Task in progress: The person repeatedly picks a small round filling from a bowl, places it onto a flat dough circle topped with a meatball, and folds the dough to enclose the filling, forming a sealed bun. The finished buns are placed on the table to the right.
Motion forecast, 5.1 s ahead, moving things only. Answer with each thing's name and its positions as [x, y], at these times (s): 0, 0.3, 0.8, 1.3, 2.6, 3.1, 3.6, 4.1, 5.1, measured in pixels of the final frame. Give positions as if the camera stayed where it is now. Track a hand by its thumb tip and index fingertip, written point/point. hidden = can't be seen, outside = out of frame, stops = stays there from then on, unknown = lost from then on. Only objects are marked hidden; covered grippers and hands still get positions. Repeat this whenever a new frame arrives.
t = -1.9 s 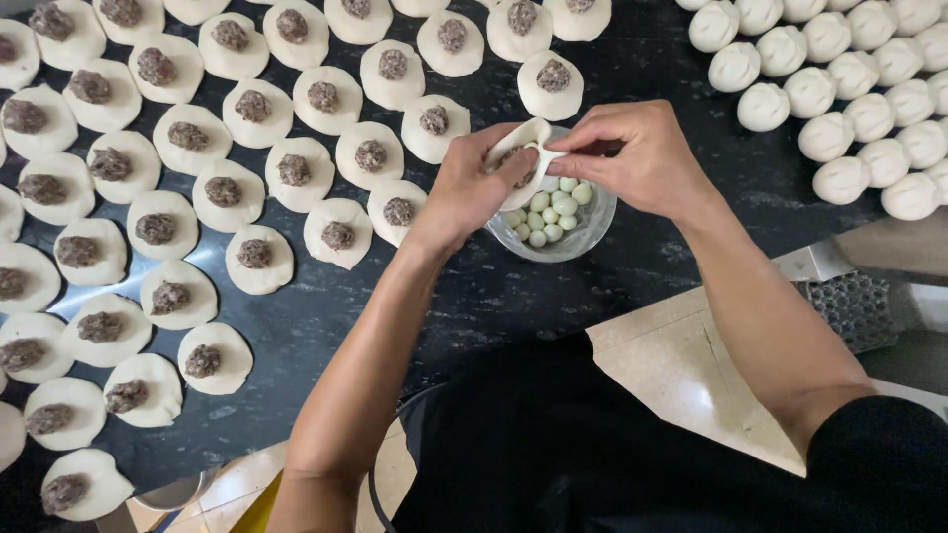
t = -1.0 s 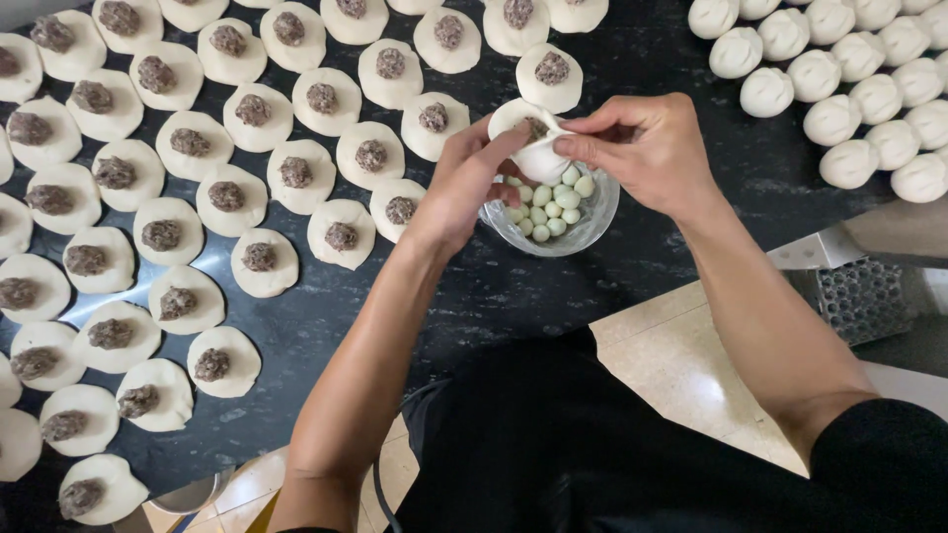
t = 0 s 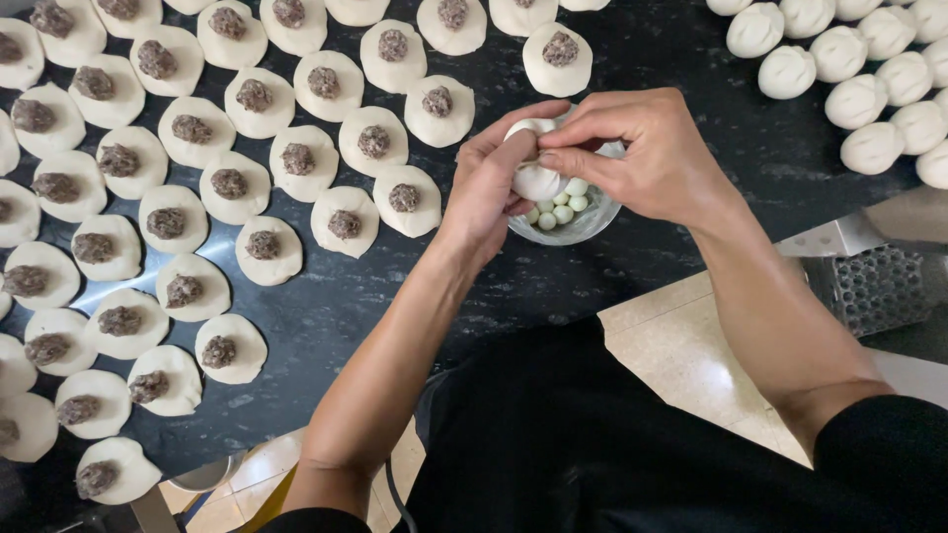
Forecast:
white dough bun with meat filling: [536, 160] [528, 160] [526, 147] [669, 35] outside hidden hidden hidden hidden
white dough bun with meat filling: [557, 58] [557, 58] [557, 58] [557, 58] [569, 53] [520, 131] [518, 148] [548, 143] [549, 140]
small pale quail egg: hidden hidden hidden hidden hidden hidden [588, 174] [549, 134] [545, 131]
left hand: [534, 134]/[569, 107] [475, 93]/[559, 145] [533, 108]/[563, 108] [591, 26]/[607, 40] [585, 72]/[557, 37] [500, 85]/[533, 93] [516, 113]/[526, 116] [558, 138]/[555, 113] [555, 136]/[561, 98]
right hand: [547, 162]/[546, 140] [547, 165]/[542, 136] [535, 165]/[543, 133] [679, 33]/[688, 21] [583, 47]/[578, 14] [583, 133]/[577, 107] [583, 185]/[580, 159] [554, 153]/[550, 114] [594, 150]/[594, 108]

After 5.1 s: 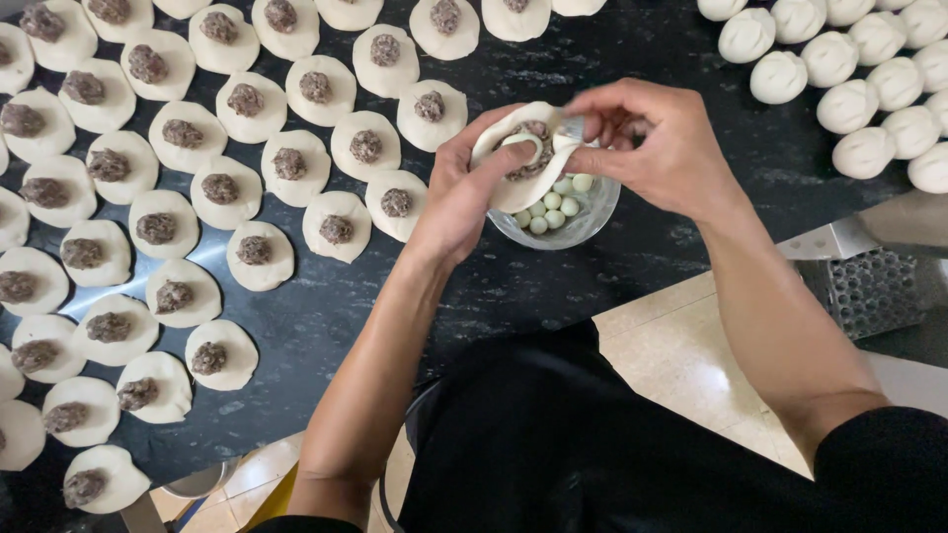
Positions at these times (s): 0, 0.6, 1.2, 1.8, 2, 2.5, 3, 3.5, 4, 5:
white dough bun with meat filling: [524, 154] [538, 170] [537, 163] [542, 161] [540, 134] [528, 169] [516, 147] [548, 159] [688, 40] [657, 22]
white dough bun with meat filling: [336, 227] [336, 227] [336, 227] [336, 227] [336, 227] [336, 227] [336, 227] [336, 227] [336, 227] [299, 237]
left hand: [529, 151]/[536, 112] [542, 156]/[550, 120] [538, 151]/[541, 116] [527, 144]/[563, 117] [485, 116]/[537, 116] [522, 138]/[563, 115] [461, 103]/[540, 145] [522, 108]/[571, 113] [576, 97]/[591, 93] [303, 193]/[289, 209]
right hand: [568, 164]/[569, 122] [563, 163]/[561, 125] [562, 157]/[560, 129] [560, 149]/[558, 116] [567, 131]/[571, 113] [541, 174]/[541, 148] [534, 194]/[536, 110] [569, 173]/[571, 149] [696, 31]/[704, 21] [373, 196]/[357, 187]

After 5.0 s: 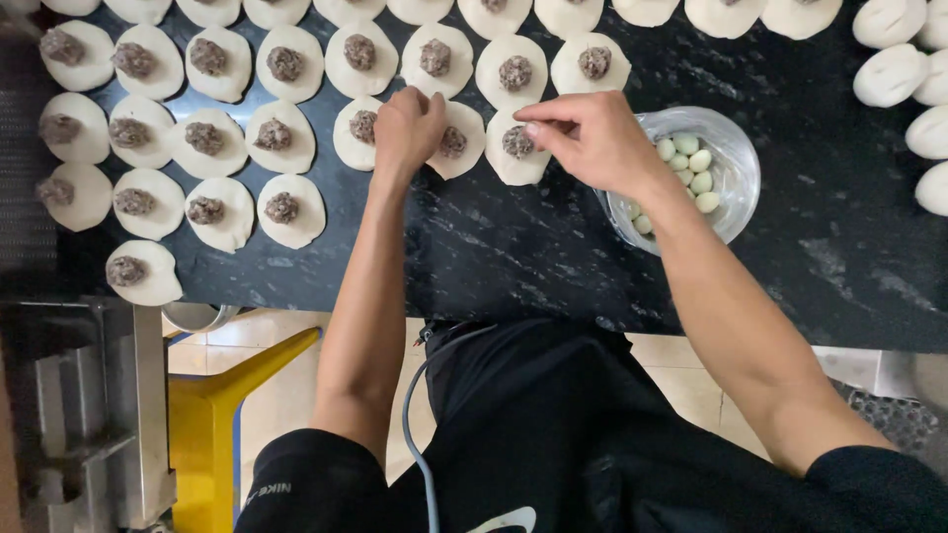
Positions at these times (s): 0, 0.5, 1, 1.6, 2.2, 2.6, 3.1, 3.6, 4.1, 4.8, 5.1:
white dough bun with meat filling: [452, 141] [464, 146] [569, 142] [698, 143] [726, 125] [731, 147] [726, 171] [729, 174] [752, 161] [753, 179] [764, 166]
small pale quail egg: hidden hidden [653, 178] [664, 137] [680, 121] [688, 143] hidden hidden hidden hidden hidden
left hand: [448, 101]/[425, 112] [466, 170]/[447, 130] [537, 111]/[556, 113] [667, 140]/[675, 127] [680, 122]/[688, 105] [696, 144]/[709, 127] [694, 169]/[705, 147] [692, 171]/[707, 142] [697, 151]/[718, 144] [698, 160]/[739, 142] [666, 114]/[725, 135]
right hand: [538, 131]/[525, 116] [660, 147]/[655, 131] [648, 192]/[650, 164] [672, 167]/[690, 123] [712, 167]/[735, 128] [719, 174]/[738, 136] [705, 189]/[721, 141] [704, 191]/[719, 143] [708, 185]/[727, 145] [705, 189]/[718, 164] [704, 177]/[717, 158]

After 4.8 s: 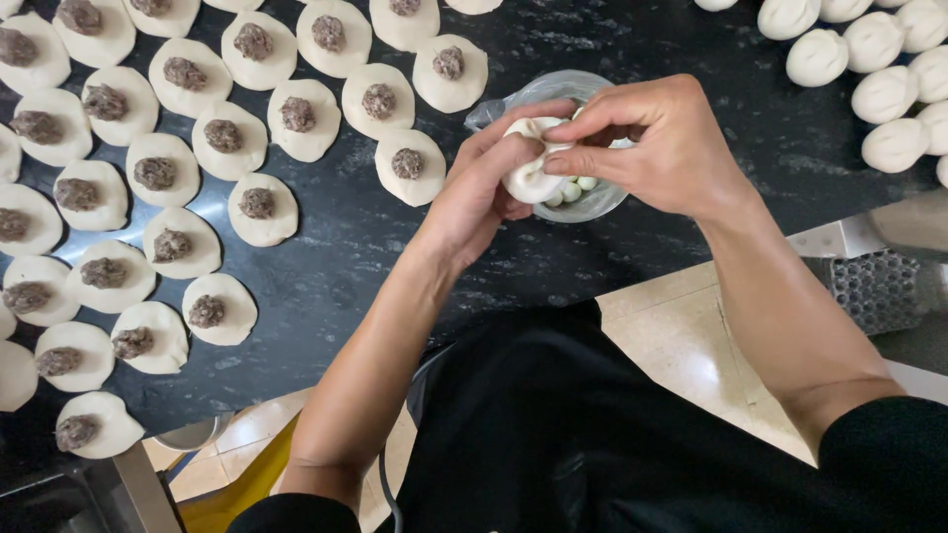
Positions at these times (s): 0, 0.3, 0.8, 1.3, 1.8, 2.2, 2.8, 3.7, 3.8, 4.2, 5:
white dough bun with meat filling: [536, 160] [526, 150] [523, 140] [607, 129] [750, 61] [741, 40] stops
white dough bun with meat filling: [409, 166] [409, 166] [409, 166] [409, 166] [409, 166] [409, 166] [415, 169] [496, 119] [509, 117] [517, 104] [551, 123]
small pale quail egg: hidden hidden hidden hidden hidden hidden [525, 150] [551, 112] [537, 107] [517, 99] hidden
left hand: [532, 139]/[569, 108] [480, 109]/[550, 107] [494, 90]/[545, 115] [562, 89]/[585, 86] [521, 69]/[525, 67] [368, 135]/[362, 146] [434, 192]/[403, 151] [491, 95]/[507, 96] [506, 94]/[523, 94] [519, 97]/[524, 80] [561, 124]/[563, 98]
right hand: [553, 163]/[555, 135] [543, 154]/[547, 133] [525, 174]/[529, 102] [629, 129]/[636, 113] [762, 52]/[774, 41] [765, 35]/[770, 18] [542, 163]/[531, 149] [547, 135]/[544, 97] [540, 130]/[548, 85] [553, 132]/[552, 83] [590, 141]/[595, 100]

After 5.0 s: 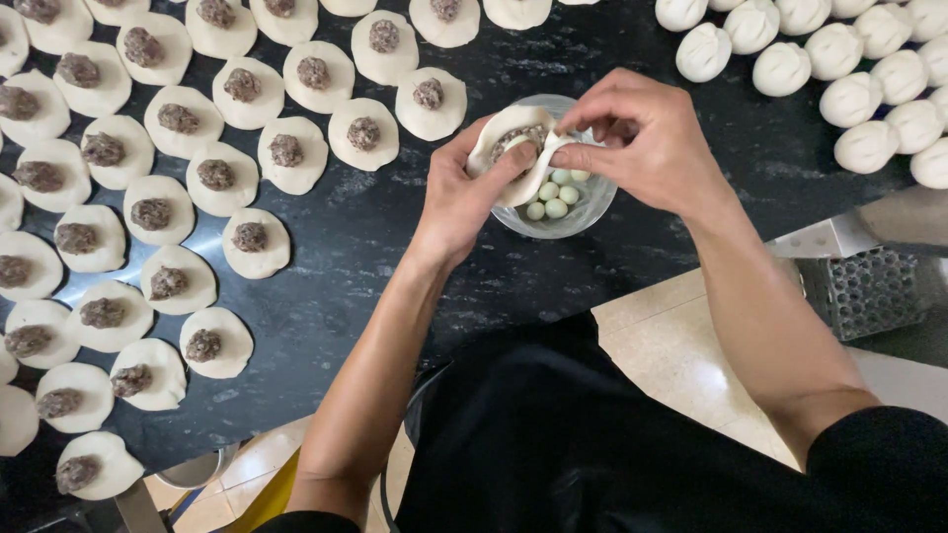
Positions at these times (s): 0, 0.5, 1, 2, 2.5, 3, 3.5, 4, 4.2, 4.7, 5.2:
white dough bun with meat filling: [515, 152] [524, 161] [524, 164] [531, 142] [526, 161] [524, 151] [576, 173] [794, 136] [798, 133] [784, 135] [773, 148]
left hand: [530, 150]/[531, 124] [535, 156]/[540, 132] [530, 159]/[536, 127] [492, 121]/[530, 121] [502, 137]/[551, 113] [479, 111]/[535, 115] [548, 107]/[601, 120] [673, 148]/[677, 148] [675, 140]/[677, 139] outside outside
right hand: [560, 164]/[562, 124] [555, 169]/[555, 129] [546, 174]/[543, 138] [555, 146]/[561, 126] [545, 165]/[544, 142] [523, 197]/[528, 117] [586, 187]/[595, 160] [799, 130]/[811, 130] [804, 129]/[815, 127] [801, 75]/[813, 75] outside

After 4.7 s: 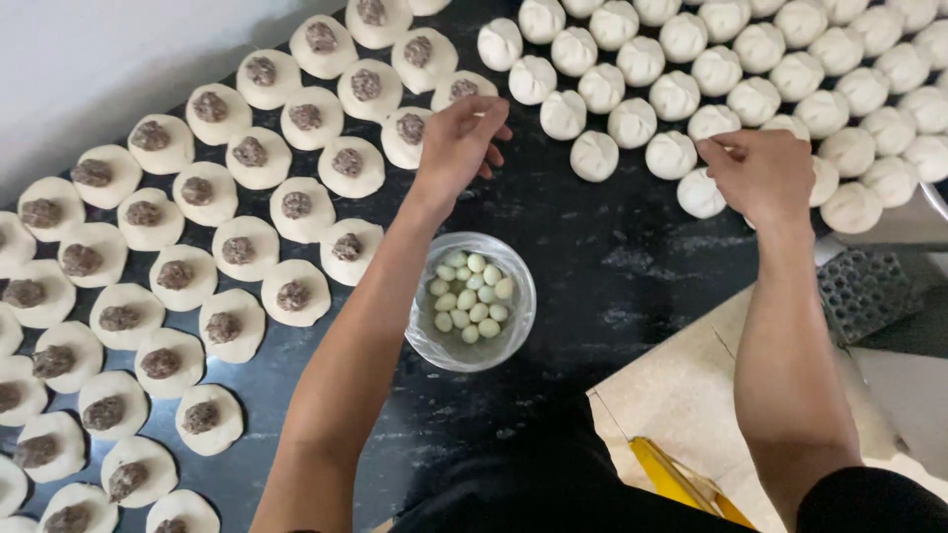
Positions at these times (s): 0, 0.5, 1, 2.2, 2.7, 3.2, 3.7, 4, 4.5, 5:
white dough bun with meat filling: [378, 16] [378, 16] [356, 4] [342, 327] [368, 359] [372, 351] [377, 351] [379, 350] [398, 344] [383, 337]
small pale quail egg: hidden hidden hidden hidden hidden [456, 278] [453, 278] [457, 276] [456, 290] [412, 309]
left hand: [500, 106]/[506, 107] outside [380, 26]/[351, 1] [316, 304]/[345, 282] [364, 322]/[390, 307] [372, 323]/[400, 307] [366, 321]/[401, 306] [367, 321]/[401, 306] [385, 313]/[421, 297] [405, 311]/[412, 291]
right hand: [694, 145]/[706, 141] [432, 17]/[429, 15] [387, 7]/[382, 8] [469, 285]/[466, 269] [465, 293]/[460, 272] [458, 291]/[460, 269] [457, 290]/[456, 272] [456, 287]/[462, 269] [464, 306]/[461, 285] [436, 332]/[415, 306]

